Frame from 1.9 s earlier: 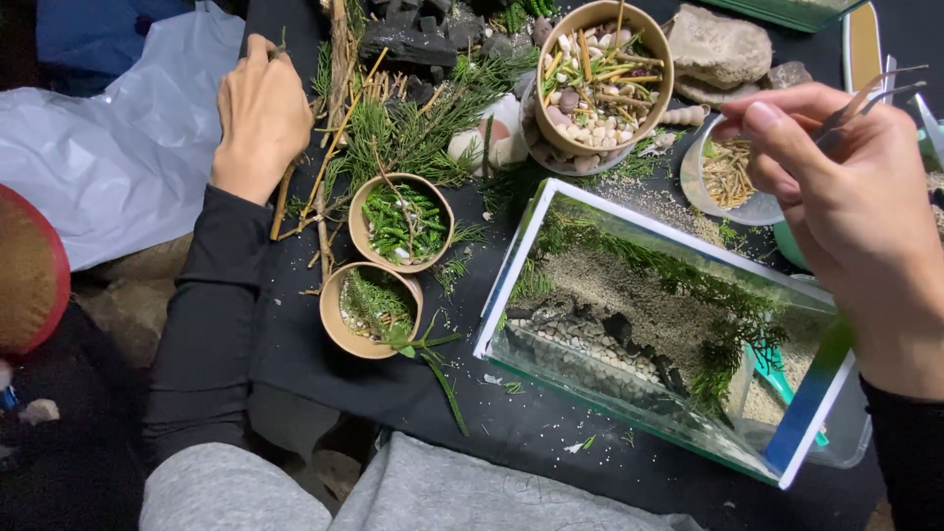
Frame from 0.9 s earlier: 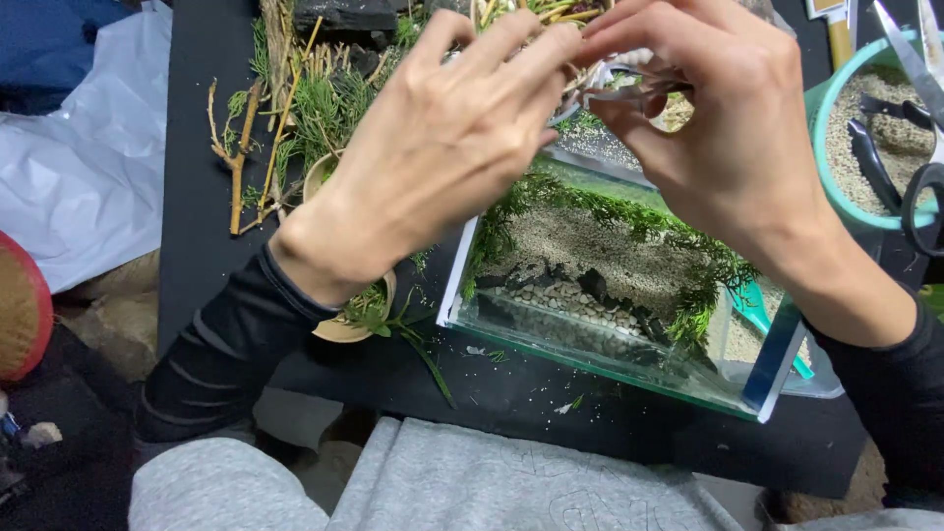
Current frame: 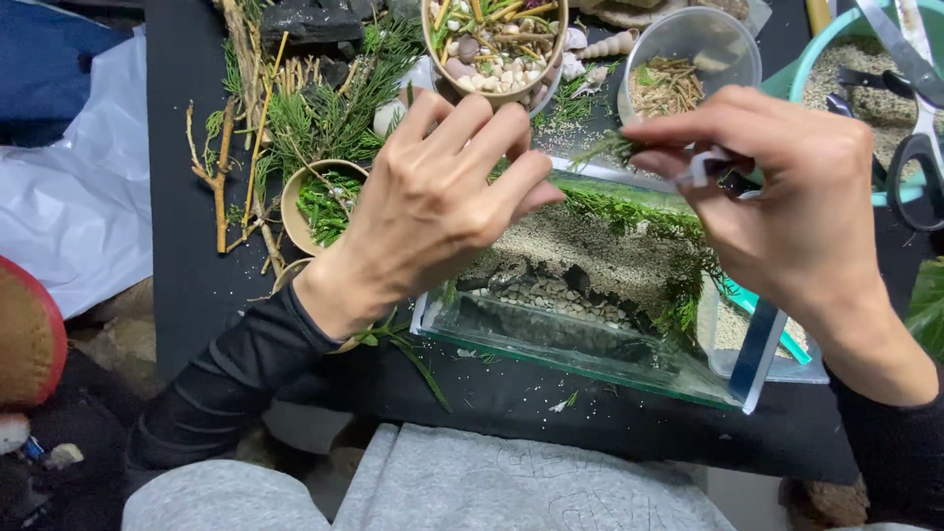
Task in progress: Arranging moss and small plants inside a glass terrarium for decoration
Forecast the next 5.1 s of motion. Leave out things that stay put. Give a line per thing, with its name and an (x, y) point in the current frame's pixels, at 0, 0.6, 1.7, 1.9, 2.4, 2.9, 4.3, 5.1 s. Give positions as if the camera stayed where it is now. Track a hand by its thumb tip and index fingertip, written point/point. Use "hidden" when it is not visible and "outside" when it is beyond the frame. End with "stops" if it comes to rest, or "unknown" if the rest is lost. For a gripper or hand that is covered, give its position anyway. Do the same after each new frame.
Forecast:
glass terrarium tank: (597, 280) (597, 280) (597, 280) (597, 280) (597, 280) (597, 280) (610, 269) (620, 259)
metal tweezers: (711, 167) (644, 217) (705, 210) (723, 210) (716, 240) (695, 269) (905, 360) hidden
small green conifer sprig: (605, 149) (593, 197) (626, 211) (630, 215) (607, 209) (602, 207) (571, 163) (584, 206)
left hand: (574, 185)/(517, 167) (599, 222)/(582, 159) (589, 207)/(549, 201) (570, 191)/(561, 209) (584, 199)/(537, 203) (583, 206)/(544, 197) (512, 157)/(511, 170) (526, 197)/(522, 189)
right hand: (644, 161)/(632, 131) (608, 219)/(594, 201) (611, 220)/(612, 201) (627, 220)/(626, 209) (654, 284)/(685, 162) (684, 288)/(659, 243) (866, 365)/outside outside/(893, 205)

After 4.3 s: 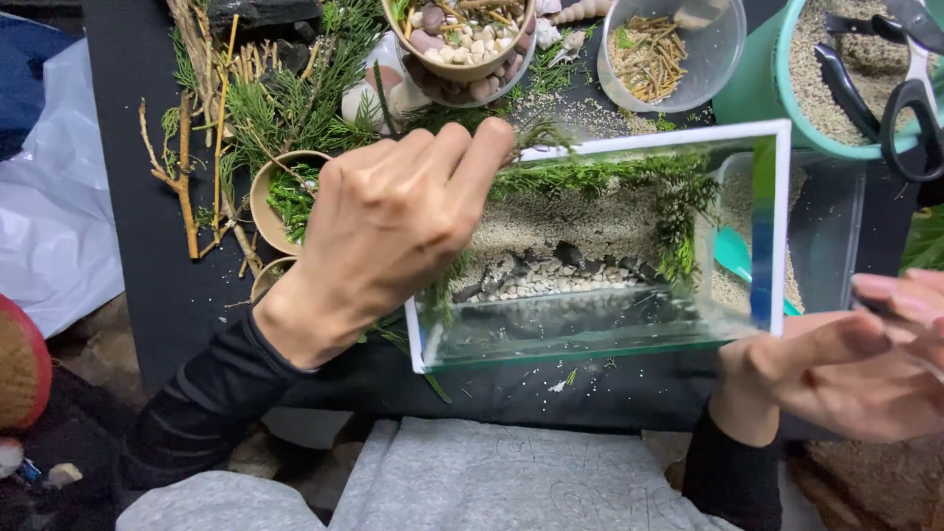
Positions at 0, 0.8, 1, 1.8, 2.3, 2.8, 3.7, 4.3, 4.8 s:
glass terrarium tank: (593, 248) (599, 236) (599, 233) (582, 221) (571, 223) stops
metal tweezers: (900, 320) hidden hidden outside (820, 57) (663, 218) (635, 222) (639, 223) (646, 227)
small green conifer sprig: (543, 137) (562, 184) (561, 192) (563, 229) (564, 214) (602, 241) (604, 239) (612, 222) (606, 208)
left hand: (479, 135)/(481, 150) (499, 178)/(495, 170) (492, 188)/(490, 182) (494, 226)/(493, 225) (488, 208)/(494, 210) (535, 192)/(517, 220) (567, 226)/(511, 239) (568, 221)/(535, 218) (562, 217)/(525, 220)
right hand: (861, 327)/outside (940, 171)/(884, 159) (924, 137)/(875, 128) (861, 8)/(835, 26) (792, 45)/(800, 15) (682, 226)/(660, 185) (655, 231)/(628, 199) (664, 227)/(629, 204) (646, 240)/(629, 200)

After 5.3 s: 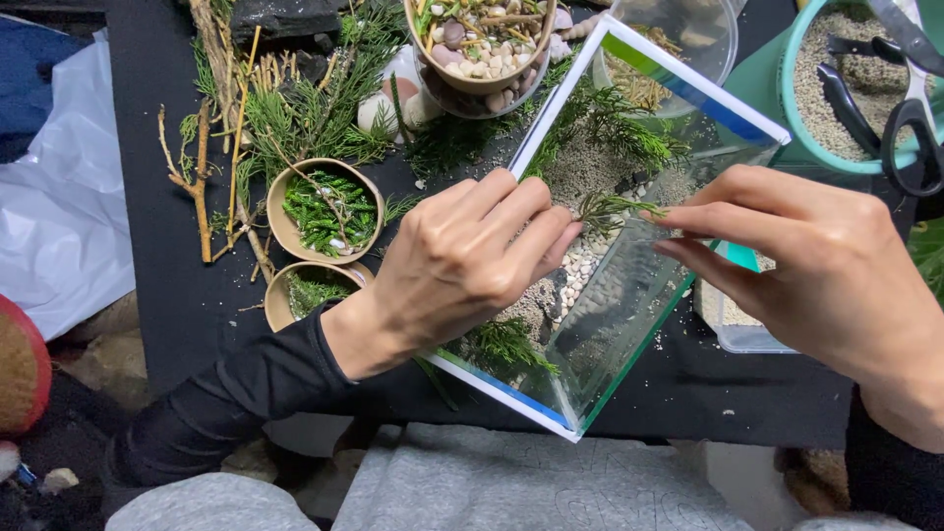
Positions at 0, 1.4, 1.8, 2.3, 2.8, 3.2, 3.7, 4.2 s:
glass terrarium tank: (600, 232) (600, 232) (600, 232) (600, 242) (598, 246) (606, 258) (617, 272) (617, 278)
metal tweezers: (664, 232) (655, 230) (794, 213) (613, 355) (595, 350) (625, 329) (644, 283) (655, 274)
small green conifer sprig: (619, 208) (622, 217) (772, 195) (607, 394) (585, 371) (609, 351) (622, 301) (627, 246)
left hand: (581, 218)/(541, 232) (582, 222)/(542, 232) (605, 227)/(583, 177) (654, 94)/(647, 56) (602, 3)/(615, 44) (564, 30)/(570, 62) (518, 128)/(504, 134) (600, 174)/(585, 162)
right hand: (659, 252)/(656, 219) (665, 246)/(653, 217) (798, 242)/(794, 206) (643, 375)/(622, 346) (635, 358)/(608, 330) (648, 339)/(635, 303) (692, 293)/(660, 272) (663, 281)/(670, 268)

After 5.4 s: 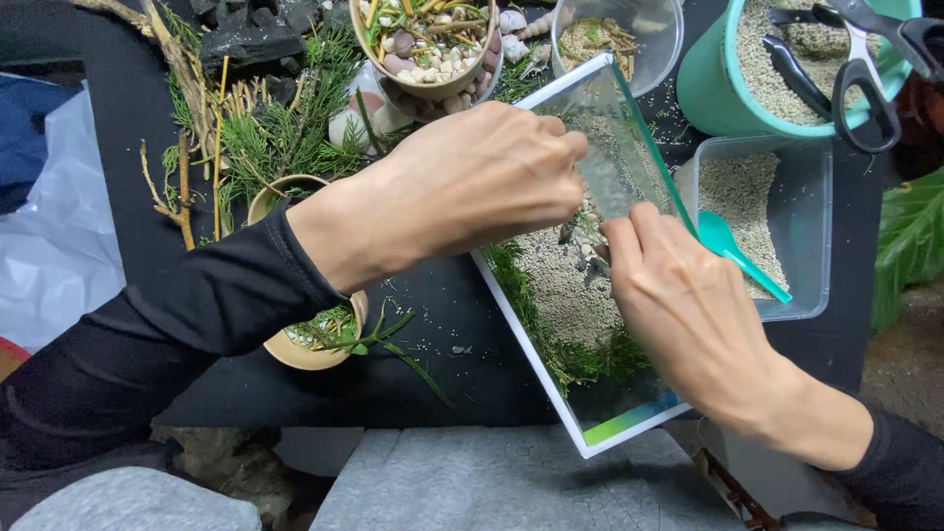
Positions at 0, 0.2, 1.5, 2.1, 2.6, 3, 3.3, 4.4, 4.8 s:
small green conifer sprig: (580, 224) (576, 225) (572, 187) hidden hidden hidden hidden hidden hidden
left hand: (547, 170)/(514, 187) (547, 151)/(513, 184) (526, 200)/(503, 214) (544, 195)/(515, 193) stops
right hand: (646, 254)/(629, 255) (631, 263)/(609, 221) (603, 220)/(604, 203) (589, 191)/(601, 168) (583, 199)/(598, 166) (589, 208)/(584, 190) (588, 203)/(584, 195) (588, 204)/(595, 174) (595, 213)/(595, 197)

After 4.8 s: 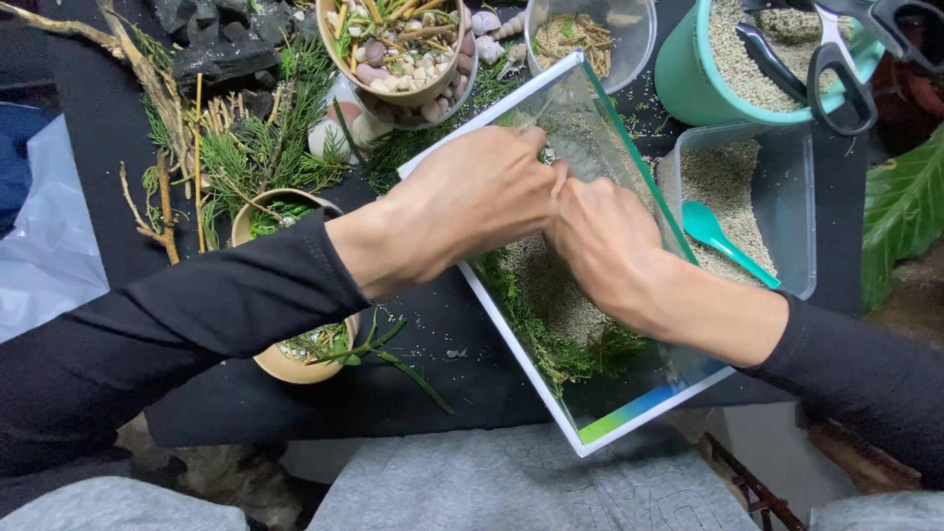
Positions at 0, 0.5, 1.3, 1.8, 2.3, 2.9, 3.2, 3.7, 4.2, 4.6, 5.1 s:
metal tweezers: hidden hidden hidden hidden (603, 231) (590, 210) (587, 204) (571, 189) hidden hidden hidden
small green conifer sprig: hidden hidden hidden (560, 191) (585, 196) (578, 180) (573, 178) hidden hidden hidden hidden
left hand: (522, 195)/(496, 199) (521, 186)/(513, 182) (508, 192)/(548, 164) (512, 188)/(495, 183) (542, 193)/(508, 194) (548, 191)/(515, 193) (545, 190)/(516, 185) (512, 176)/(490, 177) (514, 177)/(497, 167) (514, 177)/(501, 167) (517, 172)/(512, 168)
right hand: (579, 212)/(578, 196) (570, 212)/(571, 228) (571, 203)/(573, 206) (599, 224)/(585, 200) (658, 258)/(639, 257) (623, 240)/(629, 240) (627, 237)/(629, 239) (605, 214)/(602, 224) (579, 191)/(584, 195) (572, 190)/(575, 195) (572, 186)/(578, 195)

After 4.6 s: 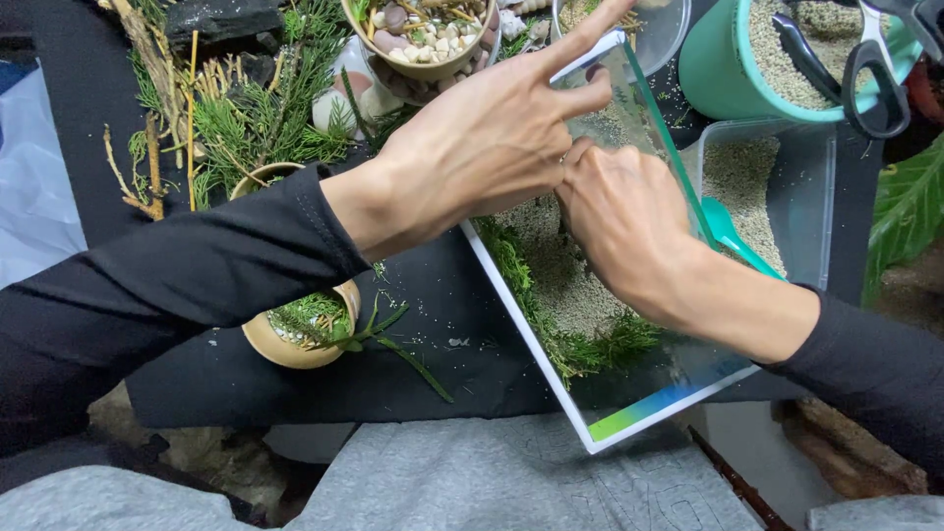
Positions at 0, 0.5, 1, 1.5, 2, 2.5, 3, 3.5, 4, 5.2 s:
metal tweezers: hidden hidden hidden hidden hidden hidden (569, 190) (620, 265) (619, 289) (751, 221)
left hand: (532, 162)/(518, 151) (536, 157)/(529, 152) (526, 154)/(515, 149) (526, 158)/(514, 148) (526, 156)/(518, 145) (524, 156)/(514, 143) (518, 159)/(499, 154) (539, 175)/(517, 169) (516, 154)/(493, 151) (454, 79)/(464, 107)
right hand: (587, 179)/(589, 184) (587, 175)/(593, 185) (581, 179)/(581, 190) (579, 178)/(579, 188) (578, 178)/(578, 189) (583, 180)/(589, 202) (613, 210)/(609, 227) (625, 292)/(674, 309) (621, 324)/(635, 298) (728, 250)/(730, 240)

